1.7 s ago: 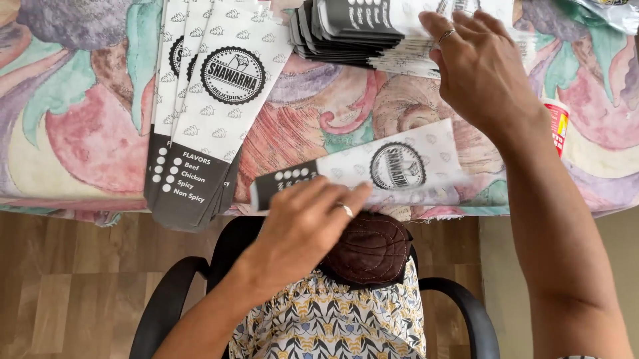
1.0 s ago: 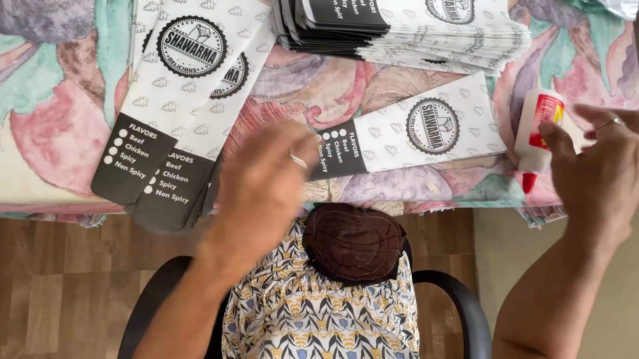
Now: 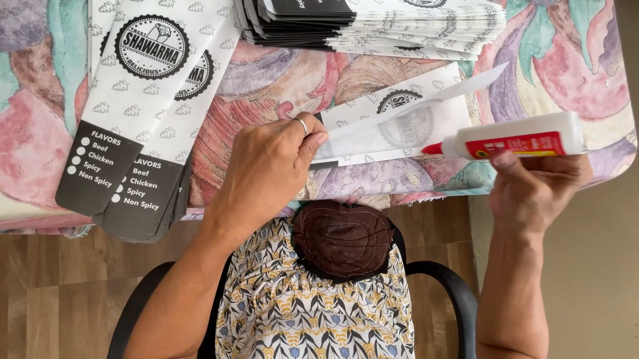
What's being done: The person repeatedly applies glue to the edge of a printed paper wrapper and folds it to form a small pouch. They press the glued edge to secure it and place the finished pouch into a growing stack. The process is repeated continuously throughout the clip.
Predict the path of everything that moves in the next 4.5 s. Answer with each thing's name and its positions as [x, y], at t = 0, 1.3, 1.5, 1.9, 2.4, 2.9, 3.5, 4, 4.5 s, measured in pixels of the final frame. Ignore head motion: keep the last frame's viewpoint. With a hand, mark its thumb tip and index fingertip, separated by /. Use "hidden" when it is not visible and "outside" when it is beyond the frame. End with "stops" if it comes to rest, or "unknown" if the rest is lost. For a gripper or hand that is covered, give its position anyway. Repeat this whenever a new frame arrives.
white glue bottle with red cap: [511, 141] [336, 187] [366, 202] [490, 170] [509, 110] stops
printed shawarma paper wrapper: [379, 125] [373, 125] [373, 127] [371, 125] [356, 122] [357, 121] [356, 120] [358, 121] [361, 125]
left hand: [321, 138]/[319, 139] [322, 174]/[327, 154] [323, 176]/[329, 161] [322, 171]/[328, 163] [304, 163]/[311, 155] [310, 160]/[311, 150] [326, 190]/[329, 156] [327, 193]/[330, 155] [343, 169]/[321, 162]
right hand: [497, 152]/[527, 134] [381, 186]/[385, 140] [380, 212]/[373, 181] [512, 174]/[510, 144] [479, 133]/[477, 137] [436, 152]/[433, 147] [375, 180]/[368, 134] [403, 143]/[402, 113] [409, 152]/[423, 77]

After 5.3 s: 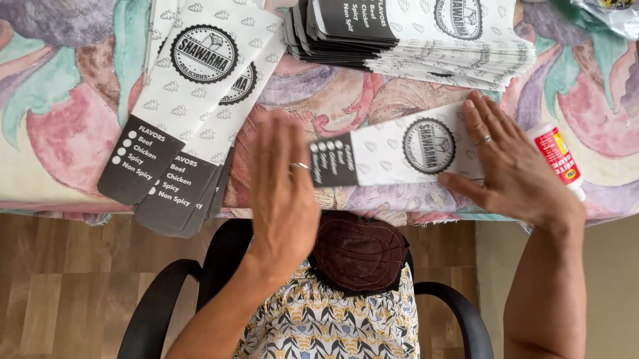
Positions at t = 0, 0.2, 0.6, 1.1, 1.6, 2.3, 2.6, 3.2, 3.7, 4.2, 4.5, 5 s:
white glue bottle with red cap: [557, 158] [557, 158] [557, 158] [557, 158] [618, 171] [604, 171] [565, 162] [397, 137] [551, 132] stops
printed shawarma paper wrapper: [399, 150] [407, 154] [267, 73] [208, 96] stops
printed shawarma paper wrapper: [419, 20] [419, 20] [449, 41] [409, 128] [415, 129] [427, 130] [422, 125] [431, 106] [407, 126] [404, 125] [404, 124] [411, 128]
left hand: [302, 171]/[294, 122] [396, 222]/[393, 155] [192, 108]/[183, 87] [334, 145]/[336, 136] [362, 162]/[368, 141] [362, 132]/[359, 127] [365, 125]/[358, 121] [362, 120]/[359, 121] [354, 156]/[355, 158] [364, 156]/[352, 163] [365, 159]/[355, 164] [332, 194]/[343, 157]
right hand: [445, 177]/[467, 100] [472, 74]/[483, 61] [475, 59]/[466, 63] [553, 149]/[603, 125] [629, 183]/outside [593, 175]/[628, 167] [553, 172]/[595, 165] [389, 153]/[407, 134] [574, 113]/[577, 108] [464, 160]/[464, 156] [464, 154]/[462, 153] [459, 208]/[489, 151]

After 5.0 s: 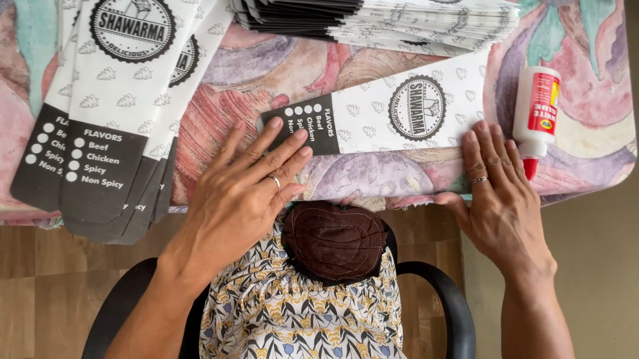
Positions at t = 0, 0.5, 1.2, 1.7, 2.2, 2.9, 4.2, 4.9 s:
white glue bottle with red cap: [537, 116] [537, 116] [537, 116] [537, 116] [537, 116] [537, 116] [546, 153] [450, 158]
printed shawarma paper wrapper: [381, 113] [359, 127] [374, 131] [364, 133] [352, 133] [112, 84] stops
printed shawarma paper wrapper: outside outside outside outside outside [372, 119] [393, 124] [383, 121]
left hand: [298, 192]/[307, 151] [327, 159]/[319, 142] [392, 145]/[356, 90] [297, 159]/[255, 101] [331, 175]/[350, 131] [89, 87]/[3, 35] [327, 134]/[319, 129] [327, 127]/[324, 114]
right hand: [438, 198]/[468, 135] [385, 147]/[386, 119] [406, 174]/[418, 84] [440, 152]/[445, 96] [484, 60]/[474, 47] [377, 162]/[380, 138] [518, 166]/[547, 149] [431, 170]/[459, 161]

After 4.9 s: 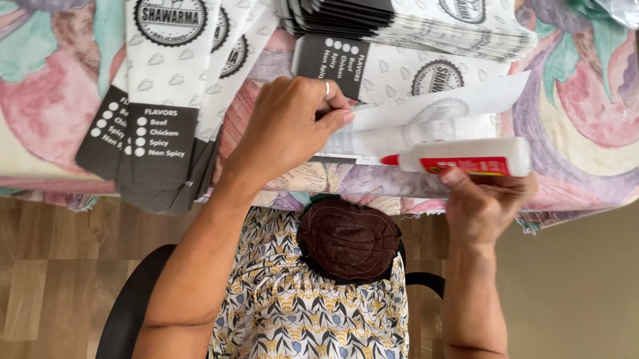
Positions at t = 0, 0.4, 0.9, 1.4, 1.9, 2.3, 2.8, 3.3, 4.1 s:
white glue bottle with red cap: [464, 159] [376, 141] [563, 132] stops
printed shawarma paper wrapper: [404, 122] [416, 108] [397, 130] [394, 128] [395, 128] [395, 126] [397, 131] [393, 132] [401, 129]
left hand: [352, 124]/[350, 112] [354, 124]/[349, 119] [347, 164]/[346, 153] [321, 160]/[322, 150] [324, 151]/[320, 154] [360, 200]/[356, 154] [356, 170]/[335, 164] [349, 152]/[305, 101] [348, 151]/[304, 96]
right hand: [444, 172]/[471, 165] [361, 158]/[381, 129] [571, 126]/[602, 117] [457, 166]/[457, 163] [456, 167]/[457, 163] [459, 165]/[454, 164] [418, 163]/[423, 95] [421, 169]/[435, 89] [464, 210]/[510, 147]

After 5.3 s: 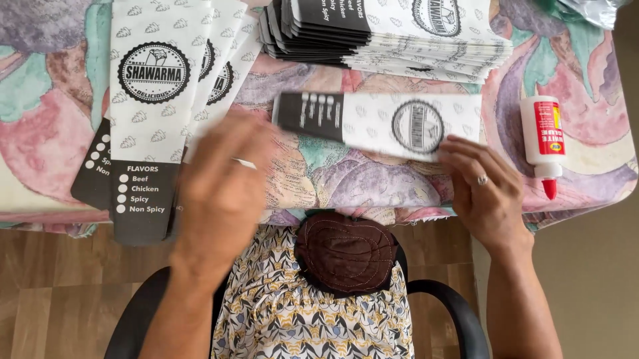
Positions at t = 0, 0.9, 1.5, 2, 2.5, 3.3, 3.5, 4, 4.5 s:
white glue bottle with red cap: [544, 140] [604, 162] [590, 172] [573, 167] [440, 165] [537, 144] stops
printed shawarma paper wrapper: [384, 122] [385, 143] [388, 143] [395, 133] [392, 123] [382, 147] [381, 144] stops
left hand: [265, 145]/[273, 131] [344, 185]/[350, 162] [348, 153]/[344, 158] [343, 130]/[339, 131] [347, 119]/[341, 118] [336, 180]/[341, 169] [337, 178]/[337, 167] [325, 176]/[332, 165] [328, 167]/[326, 174]
right hand: [446, 162]/[438, 155] [635, 165]/[634, 146] [587, 170]/[618, 155] [559, 172]/[597, 162] [431, 179]/[461, 159] [536, 136]/[558, 124] [523, 135]/[525, 140] [452, 173]/[452, 174] [451, 171]/[450, 174]

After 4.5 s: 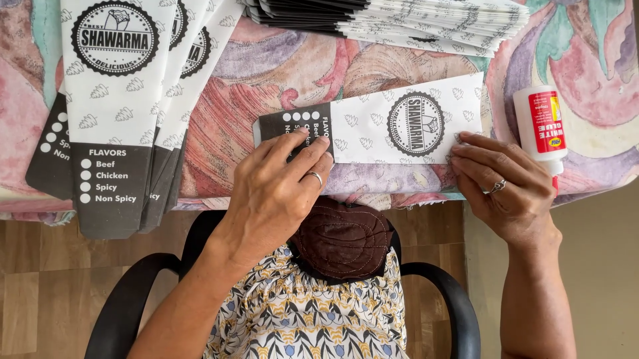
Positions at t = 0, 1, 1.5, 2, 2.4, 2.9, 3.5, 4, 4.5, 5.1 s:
white glue bottle with red cap: [541, 130] [541, 130] [541, 130] [541, 130] [541, 130] [541, 130] [541, 130] [577, 132] [549, 139] [558, 140]
printed shawarma paper wrapper: [376, 127] [377, 129] [375, 125] [379, 114] [376, 118] [305, 93] [126, 106] stops
printed shawarma paper wrapper: outside outside outside outside outside outside [385, 119] [391, 115] [397, 113] [400, 110]
left hand: [320, 157]/[318, 165] [386, 139]/[340, 86] [321, 147]/[262, 93] [332, 149]/[262, 87] [355, 173]/[290, 92] [222, 148]/[173, 99] [293, 139]/[290, 119] [336, 155]/[342, 130] [334, 120]/[328, 114] [336, 112]/[327, 112]
right hand: [455, 161]/[454, 164] [436, 167]/[449, 80] [370, 215]/[385, 91] [367, 232]/[384, 123] [456, 198]/[494, 132] [462, 2]/outside [424, 153]/[417, 150] [560, 133]/[577, 124] [528, 152]/[564, 146] [541, 149]/[584, 159]

